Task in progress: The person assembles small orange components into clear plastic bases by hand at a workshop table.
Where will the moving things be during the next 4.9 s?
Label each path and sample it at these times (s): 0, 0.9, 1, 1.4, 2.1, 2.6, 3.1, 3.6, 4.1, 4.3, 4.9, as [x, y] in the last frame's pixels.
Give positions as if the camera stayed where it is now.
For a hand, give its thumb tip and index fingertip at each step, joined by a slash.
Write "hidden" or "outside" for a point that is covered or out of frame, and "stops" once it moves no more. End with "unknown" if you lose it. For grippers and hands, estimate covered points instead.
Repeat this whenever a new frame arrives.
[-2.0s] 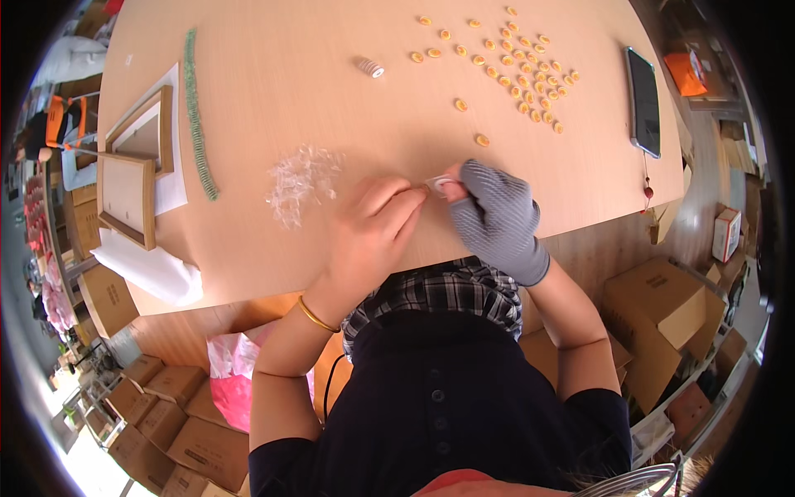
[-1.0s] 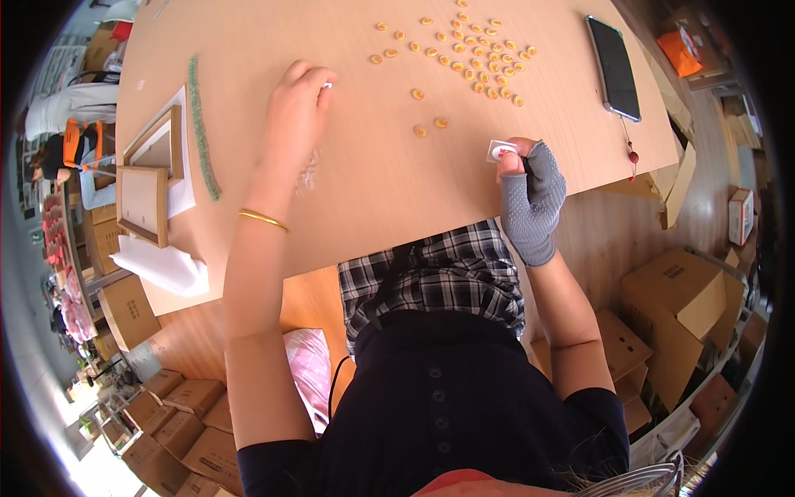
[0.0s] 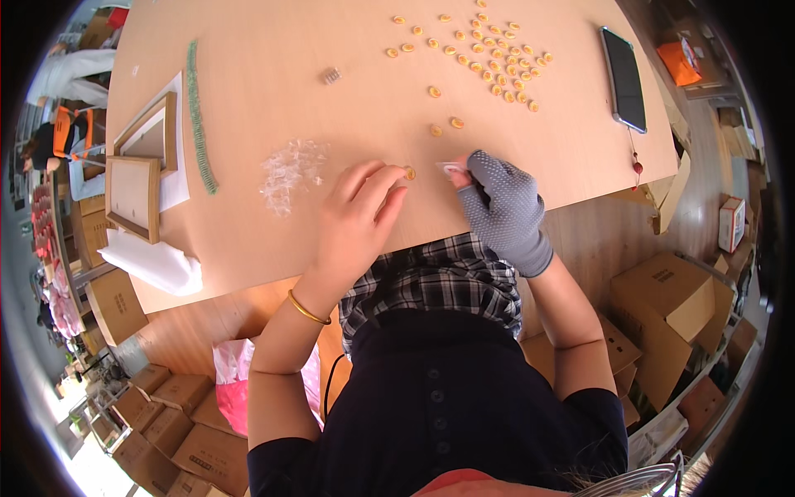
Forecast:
small razor blade with white and red label: [450, 168] [465, 147] [468, 149] [472, 148] [471, 148] [434, 170] [417, 183] stops
stack of orange oval pieces: [329, 76] [330, 78] [337, 83] [343, 98] [339, 105] stops
orange oval piece: [409, 173] [413, 130] stops
left hand: [402, 192]/[403, 178] [333, 84]/[331, 68] [339, 90]/[338, 75] [347, 101]/[343, 91] [408, 183]/[405, 176] [393, 196]/[397, 186] [401, 206]/[402, 198] [396, 219]/[403, 197] [397, 220]/[404, 198] [398, 222]/[404, 198] [401, 212]/[404, 199]
right hand: [453, 174]/[458, 170] [467, 150]/[468, 148] [470, 150]/[469, 148] [472, 150]/[473, 149] [472, 150]/[473, 148] [441, 174]/[445, 170] [424, 192]/[430, 184] [424, 205]/[425, 189] stops

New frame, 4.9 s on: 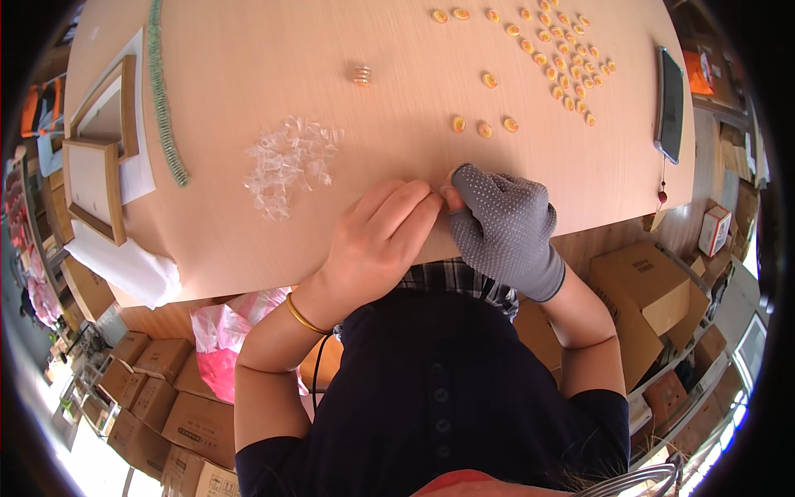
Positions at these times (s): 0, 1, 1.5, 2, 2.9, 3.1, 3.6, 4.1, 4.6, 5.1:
small razor blade with white and red label: [445, 186] [534, 181] [491, 190] [486, 167] [504, 173] [504, 164] [478, 169] [469, 174] [459, 181] [450, 183]
stack of orange oval pieces: [361, 76] [361, 76] [342, 69] [350, 78] [365, 98] stops
orange oval piece: [436, 193] [480, 176] [502, 168] stops
left hand: [422, 209]/[432, 200] [440, 182]/[443, 178] [356, 67]/[347, 46] [374, 96]/[368, 88] [451, 178]/[446, 170] [450, 185]/[444, 173] [450, 197]/[443, 183] [428, 205]/[434, 196] [425, 207]/[423, 188] [427, 208]/[437, 199]
right hand: [454, 201]/[458, 192] [540, 181]/[529, 178] [503, 188]/[501, 181] [499, 168]/[496, 161] [514, 176]/[510, 176] [513, 169]/[510, 162] [484, 167]/[487, 171] [473, 173]/[483, 176] [465, 190]/[474, 183] [458, 201]/[462, 190]

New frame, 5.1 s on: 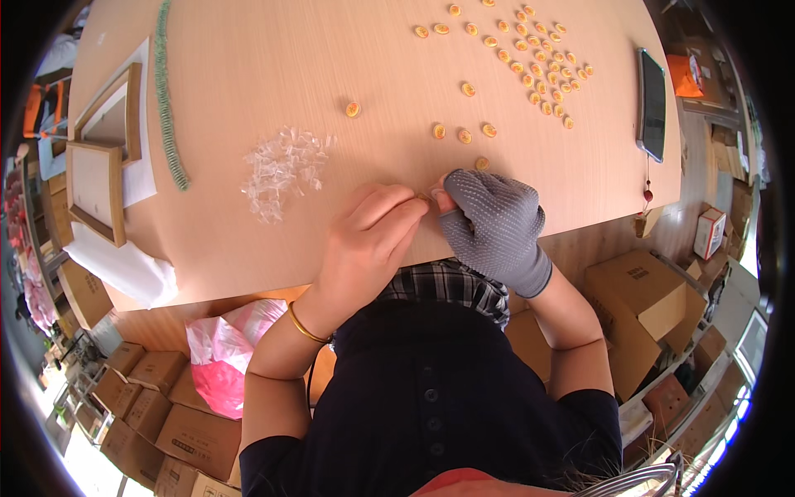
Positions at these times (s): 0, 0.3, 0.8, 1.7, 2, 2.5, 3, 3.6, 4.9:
small razor blade with white and red label: [435, 190] [445, 188] [455, 185] [442, 195] [445, 188] [444, 190] [440, 196] [460, 190] [441, 190]
right hand: [443, 208]/[446, 196] [448, 202]/[455, 196] [462, 186]/[466, 186] [452, 202]/[455, 200] [450, 206]/[457, 194] [451, 201]/[452, 198] [449, 203]/[449, 201] [455, 206]/[462, 200] [462, 207]/[457, 192]

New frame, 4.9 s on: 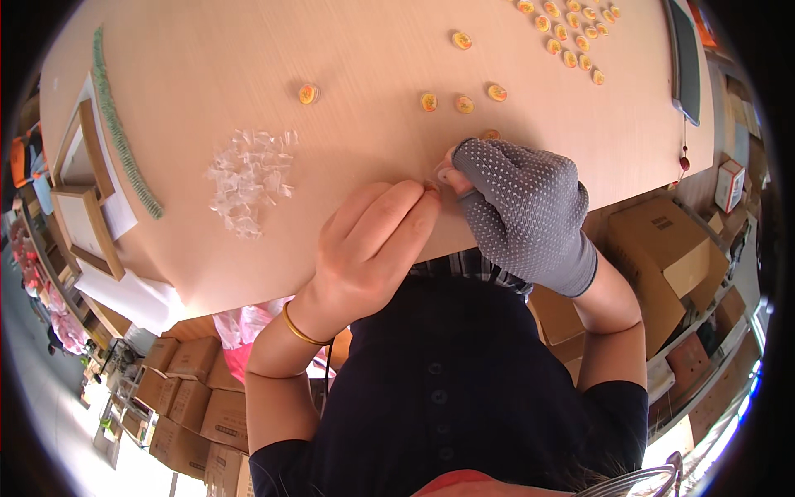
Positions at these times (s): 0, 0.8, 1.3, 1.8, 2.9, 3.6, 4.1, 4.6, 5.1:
small razor blade with white and red label: [442, 169] [440, 177] [441, 171] [442, 172] [522, 167] [531, 147] [499, 149] [420, 186] [416, 187]
stack of orange oval pieces: [307, 93] [307, 93] [307, 93] [307, 93] [307, 93] [293, 62] hidden hidden hidden
orange oval piece: [430, 186] [433, 187] [431, 186] [432, 185] hidden [453, 143] stops
left hand: [416, 213]/[426, 194] [415, 218]/[427, 195] [418, 214]/[428, 194] [417, 214]/[428, 193] [419, 171]/[430, 162] [289, 61]/[285, 56] [408, 187]/[406, 177] [397, 201]/[403, 195] [393, 219]/[405, 203]
right hand: [470, 187]/[463, 171] [460, 192]/[464, 177] [453, 175]/[462, 171] [463, 179]/[461, 172] [533, 165]/[517, 155] [546, 147]/[528, 137] [517, 152]/[507, 142] [442, 190]/[442, 179] [435, 190]/[436, 177]

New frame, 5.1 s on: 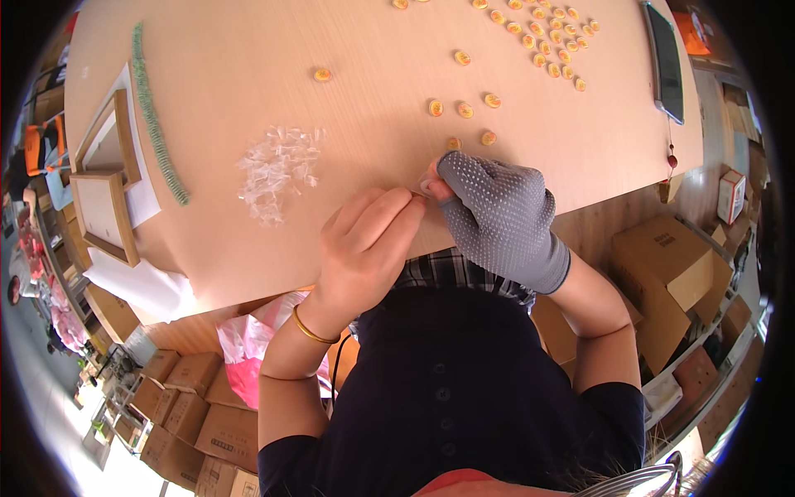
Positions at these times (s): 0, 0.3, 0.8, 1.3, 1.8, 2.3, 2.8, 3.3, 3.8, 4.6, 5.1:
small razor blade with white and red label: [425, 186] [427, 186] [434, 190] [431, 186] [451, 181] [506, 173] [501, 172] [500, 170] [463, 169] [440, 179] [440, 181]
orange oval piece: [417, 195] [416, 194] [421, 194] [418, 192] [417, 193] [409, 92] stops
orange oval piece: [322, 75] [322, 75] [322, 75] [322, 75] [322, 75] [322, 75] [328, 89] [405, 163] [428, 186] stops
left hand: [403, 218]/[415, 202] [404, 223]/[415, 203] [412, 215]/[420, 203] [406, 223]/[417, 202] [408, 215]/[416, 201] [327, 92]/[325, 68] [324, 101]/[316, 97] [395, 169]/[380, 170] [421, 199]/[418, 187] [417, 205]/[423, 191] [421, 203]/[424, 195]
right hand: [442, 190]/[442, 177] [437, 200]/[440, 182] [450, 195]/[448, 183] [445, 188]/[448, 187] [461, 183]/[456, 175] [517, 170]/[514, 166] [512, 173]/[509, 165] [510, 170]/[508, 160] [473, 169]/[479, 164] [454, 185]/[459, 180] [450, 181]/[460, 183]

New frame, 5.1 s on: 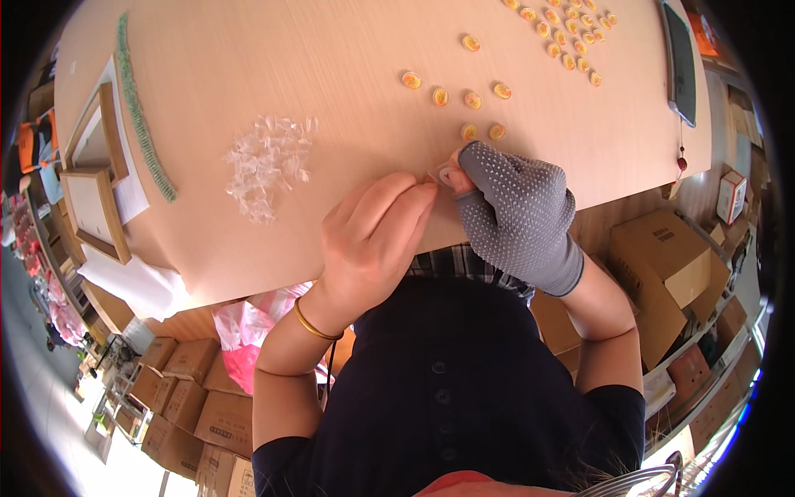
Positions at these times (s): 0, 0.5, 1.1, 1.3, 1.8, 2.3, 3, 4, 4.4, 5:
small razor blade with white and red label: [442, 174] [463, 178] [524, 167] [526, 164] [529, 162] [474, 172] [454, 183] stops
orange oval piece: [468, 132] [468, 132] [457, 125] [455, 110] stops
orange oval piece: [430, 179] [427, 178] [431, 161] [432, 155] [436, 139] stops
left hand: [421, 196]/[425, 189] [425, 194]/[423, 189] [445, 125]/[450, 110] [435, 111]/[439, 99] [421, 142]/[427, 126] [431, 198]/[430, 183] [421, 215]/[437, 196] [423, 221]/[437, 199] [421, 216]/[438, 197] [428, 208]/[438, 200]
right hand: [453, 175]/[463, 176] [472, 179]/[474, 173] [537, 169]/[535, 161] [537, 166]/[535, 158] [541, 165]/[536, 159] [484, 175]/[491, 167] [465, 181]/[469, 173] [472, 191]/[472, 183] stops

